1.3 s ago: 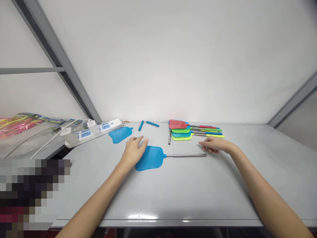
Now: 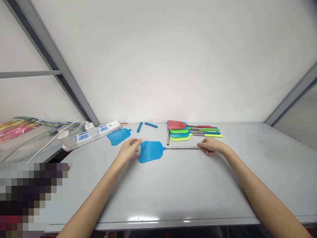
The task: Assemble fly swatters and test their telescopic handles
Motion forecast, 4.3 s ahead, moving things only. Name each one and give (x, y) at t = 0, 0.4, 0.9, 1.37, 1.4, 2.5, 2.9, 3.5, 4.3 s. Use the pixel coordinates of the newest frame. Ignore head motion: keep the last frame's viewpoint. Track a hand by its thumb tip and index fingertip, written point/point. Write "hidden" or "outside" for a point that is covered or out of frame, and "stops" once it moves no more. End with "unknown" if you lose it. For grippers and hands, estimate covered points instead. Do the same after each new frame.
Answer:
blue mesh swatter head: (151, 151) (150, 152) (150, 150) (150, 148) (150, 148) (150, 148) (150, 149) (151, 149) (146, 144)
telescopic metal rod: (185, 148) (185, 148) (185, 148) (186, 147) (186, 147) (186, 146) (186, 147) (187, 146) (181, 131)
left hand: (144, 139)/(142, 141) (141, 138)/(139, 139) (141, 139)/(141, 139) (143, 138)/(142, 134) (143, 138)/(142, 134) (150, 142)/(153, 144) (150, 142)/(153, 144) (151, 141)/(153, 143) (141, 134)/(142, 134)
right hand: (198, 146)/(205, 151) (199, 145)/(204, 150) (199, 145)/(203, 150) (198, 145)/(203, 150) (198, 145)/(203, 150) (198, 145)/(203, 150) (198, 144)/(203, 150) (197, 143)/(203, 150) (194, 136)/(189, 135)

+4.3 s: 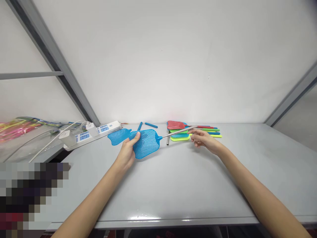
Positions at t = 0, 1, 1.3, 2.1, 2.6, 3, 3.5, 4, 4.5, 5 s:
blue mesh swatter head: (146, 143) (160, 156) (162, 162) (165, 165) (165, 164) (164, 162) (169, 159) (167, 159) (166, 156) (165, 157)
telescopic metal rod: (180, 131) (193, 146) (194, 150) (195, 150) (194, 149) (195, 148) (199, 145) (199, 146) (197, 148) (196, 148)
left hand: (140, 134)/(142, 134) (161, 151)/(159, 159) (162, 153)/(161, 163) (163, 154)/(163, 161) (162, 152)/(164, 155) (161, 149)/(164, 152) (172, 158)/(175, 153) (171, 159)/(172, 159) (169, 159)/(170, 161) (169, 157)/(170, 156)
right hand: (193, 136)/(189, 135) (204, 137)/(206, 142) (205, 140)/(207, 146) (205, 140)/(207, 146) (205, 139)/(207, 145) (204, 140)/(208, 144) (209, 138)/(213, 140) (207, 139)/(211, 142) (206, 140)/(210, 144) (204, 141)/(209, 144)

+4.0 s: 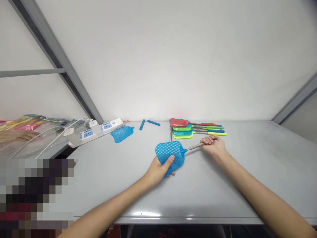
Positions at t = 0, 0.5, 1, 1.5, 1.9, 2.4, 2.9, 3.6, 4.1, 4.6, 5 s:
blue mesh swatter head: (170, 157) (169, 154) (168, 154) (168, 155) (173, 154) (217, 161) (198, 164) (199, 161) (222, 115) (233, 118) (236, 117)
telescopic metal rod: (202, 144) (200, 145) (200, 146) (197, 141) (199, 133) (201, 130) (199, 129) (198, 127) (197, 132) (194, 128) (195, 129)
blue handle grip: (142, 124) (142, 124) (142, 124) (142, 124) (142, 124) (142, 124) (142, 124) (143, 124) (152, 119) (161, 126) (162, 132)
left hand: (175, 157)/(176, 157) (172, 157)/(173, 159) (172, 155)/(173, 153) (173, 156)/(175, 155) (171, 155)/(175, 157) (145, 136)/(143, 133) (147, 137)/(144, 132) (148, 133)/(145, 127) (149, 133)/(148, 123) (157, 138)/(157, 128) (161, 143)/(162, 132)
right hand: (211, 136)/(215, 140) (210, 138)/(214, 142) (208, 138)/(213, 142) (196, 135)/(199, 136) (192, 133)/(191, 133) (201, 130)/(201, 126) (198, 130)/(195, 125) (200, 129)/(195, 124) (198, 131)/(198, 125) (206, 123)/(199, 122) (205, 124)/(197, 123)

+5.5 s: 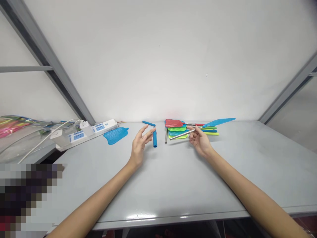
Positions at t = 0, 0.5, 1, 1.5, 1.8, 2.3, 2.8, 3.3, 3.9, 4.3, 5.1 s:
blue mesh swatter head: (221, 122) (212, 124) (216, 124) (222, 127) (219, 124) (215, 124) (209, 128) (208, 129) (207, 130) (213, 137) (216, 143)
telescopic metal rod: (187, 133) (182, 134) (180, 133) (181, 133) (182, 137) (182, 139) (179, 142) (178, 142) (177, 143) (179, 145) (181, 149)
blue handle grip: (155, 138) (154, 138) (159, 151) (157, 151) (158, 150) (160, 151) (160, 151) (160, 151) (158, 151) (159, 151) (159, 154)
left hand: (146, 136)/(149, 126) (156, 139)/(156, 131) (163, 146)/(166, 143) (162, 146)/(164, 148) (165, 149)/(163, 154) (167, 152)/(169, 153) (167, 152)/(169, 152) (167, 152)/(169, 152) (166, 152)/(168, 152) (166, 152)/(169, 149) (167, 155)/(168, 156)
right hand: (197, 126)/(189, 127) (195, 127)/(186, 126) (195, 126)/(186, 125) (194, 127)/(184, 131) (197, 126)/(188, 134) (191, 129)/(182, 138) (184, 133)/(174, 141) (182, 134)/(173, 142) (181, 136)/(175, 143) (180, 138)/(177, 149) (180, 146)/(177, 163)

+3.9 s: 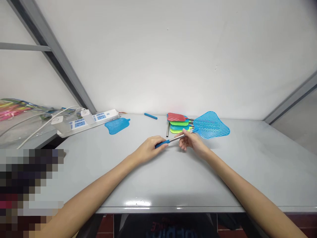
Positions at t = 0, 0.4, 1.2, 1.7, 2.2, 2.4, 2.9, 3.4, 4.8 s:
blue mesh swatter head: (211, 126) (216, 134) (220, 140) (222, 141) (219, 135) (220, 133) (206, 123) (211, 129) (211, 141)
telescopic metal rod: (179, 138) (180, 139) (182, 144) (185, 145) (186, 149) (185, 148) (181, 140) (188, 145) (185, 148)
blue handle grip: (160, 144) (161, 144) (162, 147) (163, 149) (165, 158) (165, 158) (166, 153) (172, 157) (168, 155)
left hand: (168, 145)/(169, 146) (167, 145)/(170, 143) (168, 149)/(168, 149) (170, 151)/(168, 153) (172, 157)/(168, 164) (172, 155)/(170, 163) (173, 151)/(172, 155) (176, 156)/(170, 165) (175, 155)/(173, 158)
right hand: (183, 130)/(176, 137) (182, 133)/(178, 143) (181, 141)/(178, 157) (179, 143)/(176, 160) (176, 150)/(176, 169) (177, 147)/(176, 167) (184, 131)/(182, 137) (199, 126)/(201, 137) (195, 137)/(199, 145)

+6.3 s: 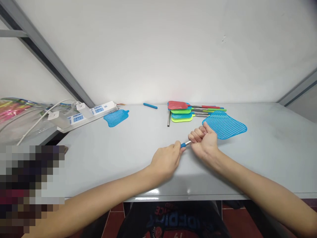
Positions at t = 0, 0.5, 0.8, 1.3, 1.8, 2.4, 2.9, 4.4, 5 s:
blue mesh swatter head: (224, 126) (214, 122) (224, 117) (219, 127) (220, 124) (221, 127) (216, 126) (216, 130) (218, 123)
blue handle grip: (175, 149) (178, 162) (175, 149) (178, 157) (177, 159) (174, 146) (178, 156) (177, 160) (177, 156)
left hand: (185, 150)/(180, 154) (187, 148)/(185, 159) (185, 144)/(181, 153) (187, 148)/(182, 161) (187, 147)/(183, 154) (184, 146)/(180, 148) (189, 148)/(183, 160) (188, 147)/(182, 161) (187, 145)/(183, 156)
right hand: (205, 122)/(206, 134) (199, 122)/(204, 135) (206, 117)/(205, 133) (199, 126)/(203, 138) (203, 123)/(205, 136) (203, 121)/(202, 135) (199, 125)/(202, 138) (199, 127)/(202, 139) (200, 123)/(204, 136)

